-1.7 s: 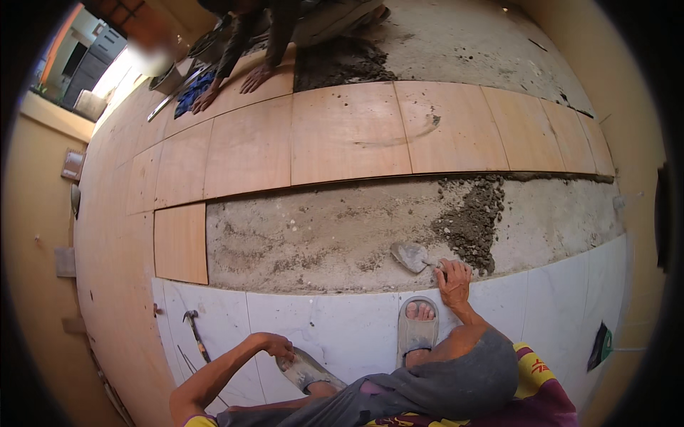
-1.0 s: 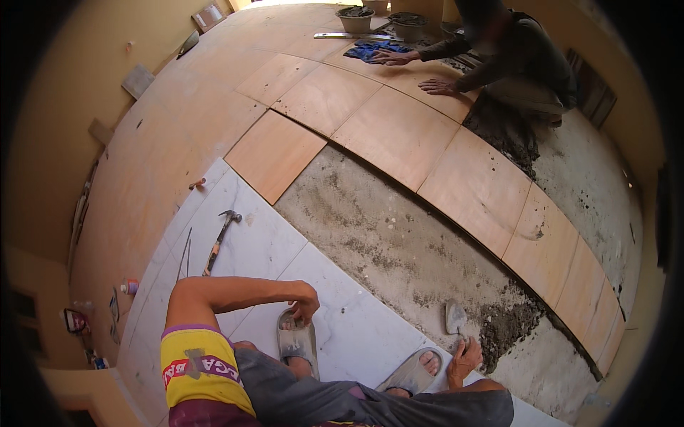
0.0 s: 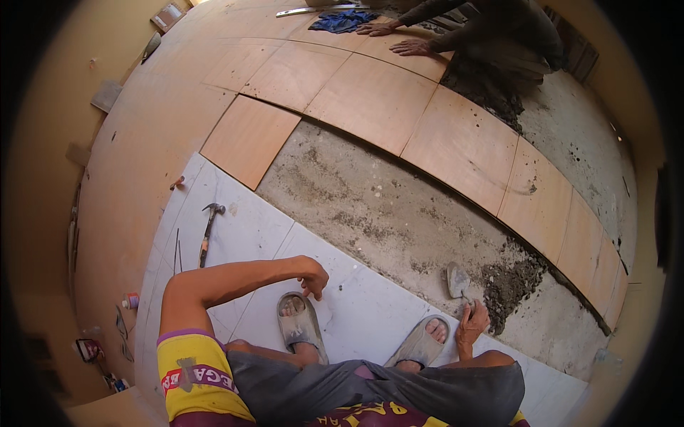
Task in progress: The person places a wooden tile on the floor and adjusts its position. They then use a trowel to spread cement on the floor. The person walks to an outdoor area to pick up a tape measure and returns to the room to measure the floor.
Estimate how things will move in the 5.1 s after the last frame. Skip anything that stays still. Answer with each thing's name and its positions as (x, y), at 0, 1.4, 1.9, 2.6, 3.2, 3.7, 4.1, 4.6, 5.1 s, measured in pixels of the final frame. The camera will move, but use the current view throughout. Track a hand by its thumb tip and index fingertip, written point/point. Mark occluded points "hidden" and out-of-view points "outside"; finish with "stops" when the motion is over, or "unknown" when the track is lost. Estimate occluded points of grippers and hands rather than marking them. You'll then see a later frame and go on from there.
steel trowel with wooden handle: (460, 287) (413, 265) (462, 265) (501, 271) (518, 278) (520, 243) (518, 236) hidden hidden
left hand: (319, 299)/(309, 293) (304, 287)/(301, 279) (300, 285)/(298, 276) (294, 285)/(295, 275) (292, 287)/(291, 277) (299, 273)/(304, 263) (294, 280)/(300, 272) (305, 272)/(312, 265) (299, 273)/(305, 266)
right hand: (468, 306)/(476, 301) (424, 272)/(424, 278) (457, 283)/(457, 289) (502, 286)/(495, 294) (516, 297)/(519, 301) (524, 264)/(529, 253) (523, 259)/(525, 244) (526, 257)/(529, 245) (540, 268)/(542, 259)

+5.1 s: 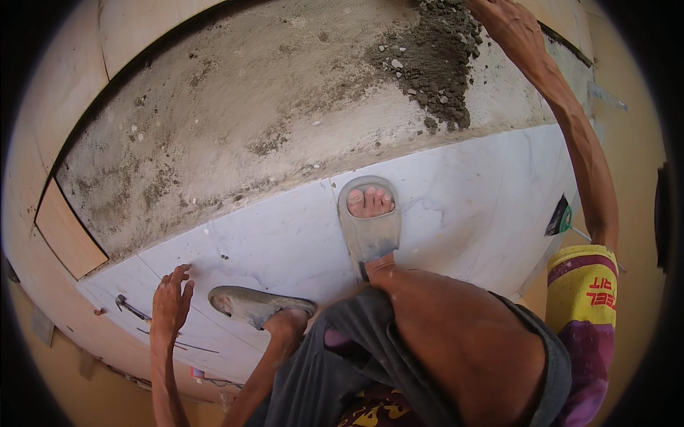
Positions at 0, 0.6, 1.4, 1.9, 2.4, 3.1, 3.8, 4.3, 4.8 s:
steel trowel with wooden handle: hidden (488, 1) (542, 41) (366, 35) (305, 23) outside outside (508, 33) (484, 17)
left hand: (190, 283)/(187, 269) (191, 287)/(188, 273) (198, 299)/(193, 286) (194, 284)/(188, 271) (195, 286)/(190, 271) (193, 298)/(186, 284) (192, 297)/(186, 283) (197, 296)/(191, 282) (251, 305)/(245, 285)
right hand: (475, 7)/outside (520, 29)/(512, 10) (537, 65)/(539, 60) (395, 46)/(377, 55) (307, 44)/(292, 64) outside (507, 16)/(504, 6) (530, 58)/(529, 42) (509, 45)/(508, 29)

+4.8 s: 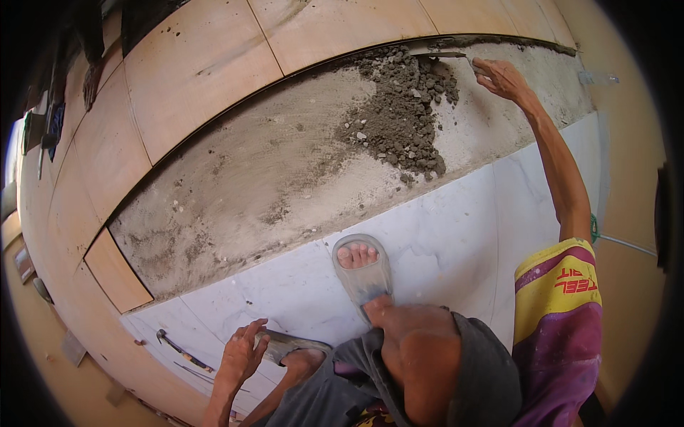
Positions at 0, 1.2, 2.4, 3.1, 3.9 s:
steel trowel with wooden handle: (454, 56) (413, 55) (351, 83) (323, 71) (392, 101)
left hand: (268, 337)/(265, 321) (273, 341)/(270, 325) (269, 340)/(266, 324) (266, 339)/(263, 323) (250, 328)/(246, 312)
right hand: (484, 75)/(480, 59) (441, 71)/(438, 56) (386, 87)/(383, 75) (363, 88)/(361, 75) (396, 113)/(391, 126)

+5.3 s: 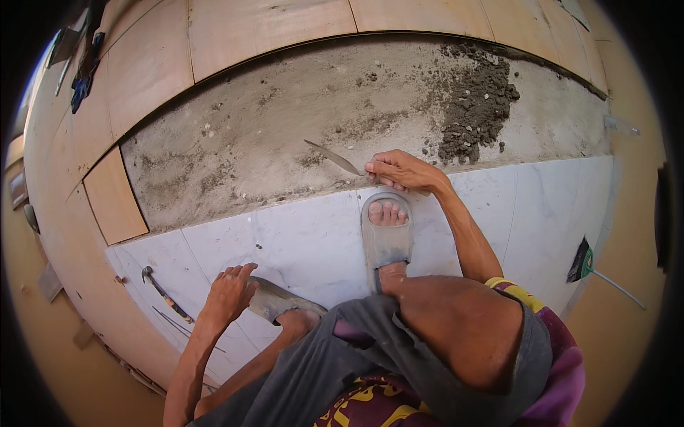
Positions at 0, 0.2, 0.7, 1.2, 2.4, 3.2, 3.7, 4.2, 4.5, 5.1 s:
steel trowel with wooden handle: (346, 164) (385, 141) (356, 154) (250, 160) (371, 80) (430, 142) (451, 161) (439, 170) (495, 149) (500, 109)
left hand: (254, 284)/(251, 266) (249, 288)/(245, 271) (243, 310)/(237, 297) (240, 311)/(234, 298) (233, 302)/(228, 288) (235, 295)/(232, 280) (232, 291)/(229, 276) (237, 290)/(235, 274) (233, 285)/(229, 268) (229, 286)/(225, 269)
right hand: (376, 165)/(384, 179) (398, 152)/(407, 169) (361, 158)/(384, 166) (260, 173)/(273, 182) (374, 92)/(369, 108) (462, 142)/(464, 157) (479, 160)/(480, 168) (472, 158)/(473, 159) (505, 152)/(507, 162) (504, 119)/(499, 133)

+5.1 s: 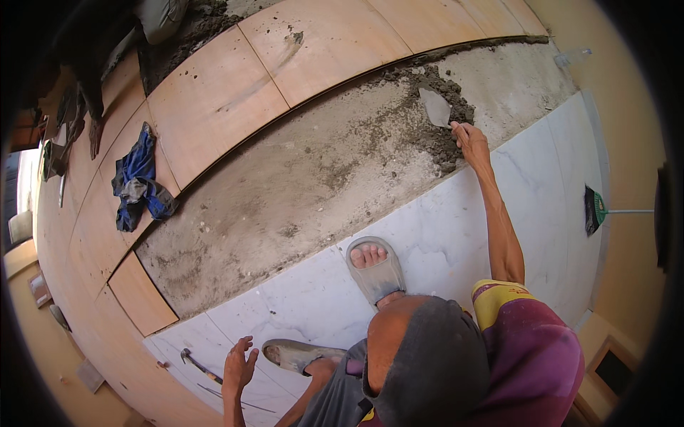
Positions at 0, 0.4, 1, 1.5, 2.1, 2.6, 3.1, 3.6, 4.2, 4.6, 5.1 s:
steel trowel with wooden handle: (439, 112) (438, 81) (438, 125) (445, 164) (464, 145) (439, 122) (377, 173) (377, 173) hidden hidden hidden
left hand: (256, 352)/(250, 340) (255, 348)/(249, 336) (255, 350)/(249, 338) (257, 353)/(251, 341) (256, 350)/(250, 339) (260, 352)/(254, 344) (310, 375)/(329, 378) (339, 396)/(349, 389) outside outside outside
right hand: (443, 122)/(447, 135) (445, 88)/(451, 103) (454, 133)/(457, 141) (461, 153)/(466, 152) (472, 138)/(479, 141) (451, 126)/(458, 124) (339, 360)/(312, 314) (345, 359)/(325, 326) outside outside (115, 421)/(112, 409)

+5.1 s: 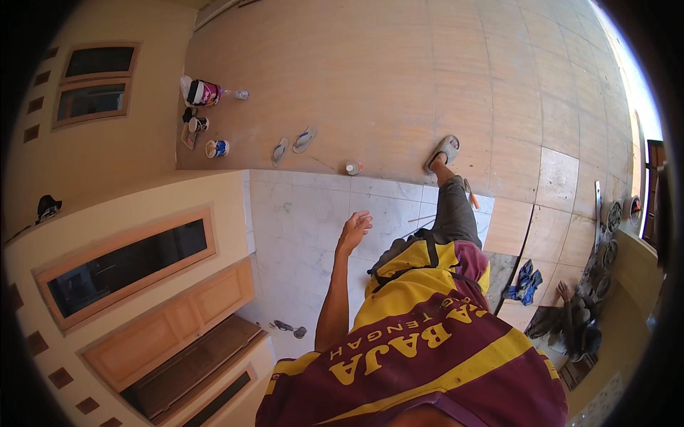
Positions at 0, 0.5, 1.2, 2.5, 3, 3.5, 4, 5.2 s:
left hand: (368, 219)/(367, 214) (362, 145)/(359, 149) unknown
right hand: (501, 234)/(505, 231) (513, 61)/(506, 61) (487, 90)/(481, 92) (602, 58)/(599, 62) unknown

